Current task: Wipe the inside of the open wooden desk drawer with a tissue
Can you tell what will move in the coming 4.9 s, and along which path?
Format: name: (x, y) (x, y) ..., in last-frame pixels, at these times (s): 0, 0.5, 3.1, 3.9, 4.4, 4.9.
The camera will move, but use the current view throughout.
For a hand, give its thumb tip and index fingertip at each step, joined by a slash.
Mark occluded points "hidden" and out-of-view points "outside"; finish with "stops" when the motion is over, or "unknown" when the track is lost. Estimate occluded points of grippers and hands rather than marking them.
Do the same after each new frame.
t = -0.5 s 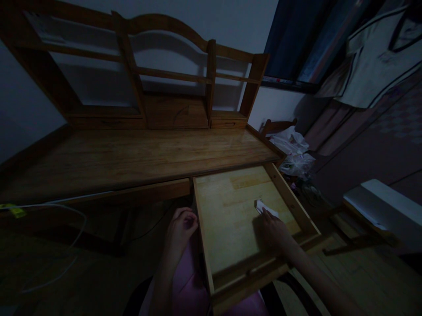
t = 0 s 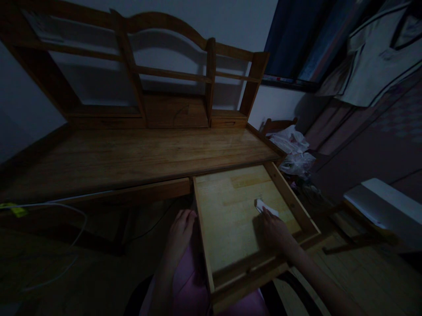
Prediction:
left hand: (193, 214)/(197, 218) (188, 212)/(193, 220) (186, 206)/(189, 221) (196, 213)/(195, 225) (164, 213)/(170, 214) unknown

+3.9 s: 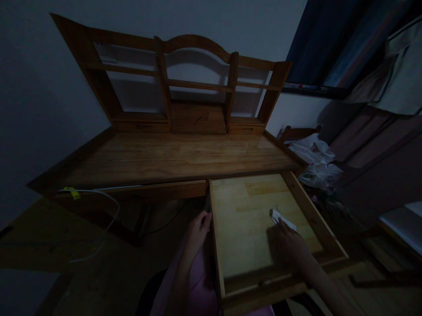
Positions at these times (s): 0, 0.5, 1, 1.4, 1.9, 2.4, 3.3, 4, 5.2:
left hand: (211, 215)/(209, 226) (181, 210)/(186, 213) unknown

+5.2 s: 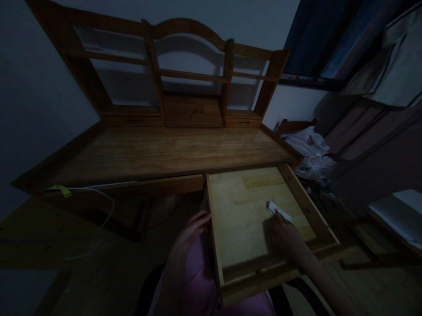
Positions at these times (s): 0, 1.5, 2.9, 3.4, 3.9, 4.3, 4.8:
folded white tissue: (278, 212) (277, 210) (251, 212) (253, 204) (241, 221) (254, 198) (241, 222)
right hand: (276, 229)/(272, 220) (276, 228)/(269, 220) (257, 234)/(246, 216) (259, 221)/(250, 204) (249, 239)/(239, 220) (257, 214)/(251, 199) (251, 238)/(239, 224)

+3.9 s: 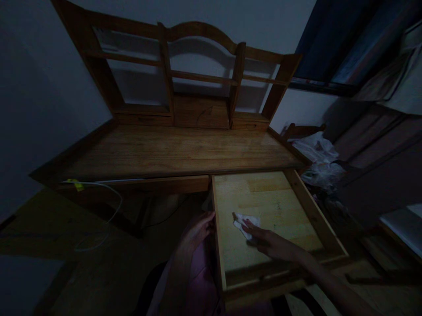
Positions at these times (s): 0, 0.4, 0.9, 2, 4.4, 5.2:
folded white tissue: (245, 225) (260, 203) (246, 226) (279, 215) (277, 189) (267, 188)
right hand: (254, 244)/(243, 224) (262, 219)/(256, 203) (255, 244)/(243, 228) (283, 226)/(278, 221) (278, 203)/(273, 198) (270, 202)/(265, 193)

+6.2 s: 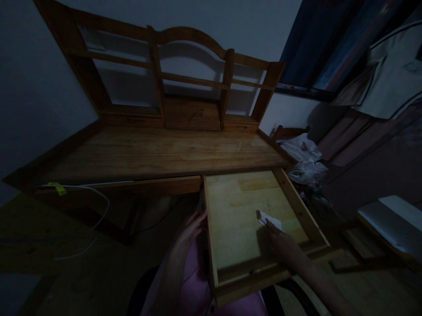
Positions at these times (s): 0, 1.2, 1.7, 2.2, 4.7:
folded white tissue: (269, 220) (272, 226) (273, 225) (273, 226) (242, 205)
right hand: (274, 240)/(264, 231) (271, 241)/(265, 238) (271, 241)/(265, 237) (271, 240)/(265, 238) (246, 211)/(240, 207)

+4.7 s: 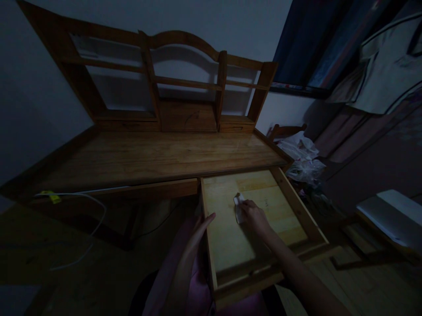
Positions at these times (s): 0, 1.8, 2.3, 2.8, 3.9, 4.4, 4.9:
folded white tissue: (239, 206) (236, 201) (235, 201) (236, 202) (237, 201) (231, 201) (215, 207)
right hand: (244, 212)/(238, 208) (237, 218)/(232, 203) (238, 218)/(231, 205) (239, 218)/(229, 205) (237, 217)/(233, 202) (235, 218)/(229, 199) (219, 224)/(213, 205)

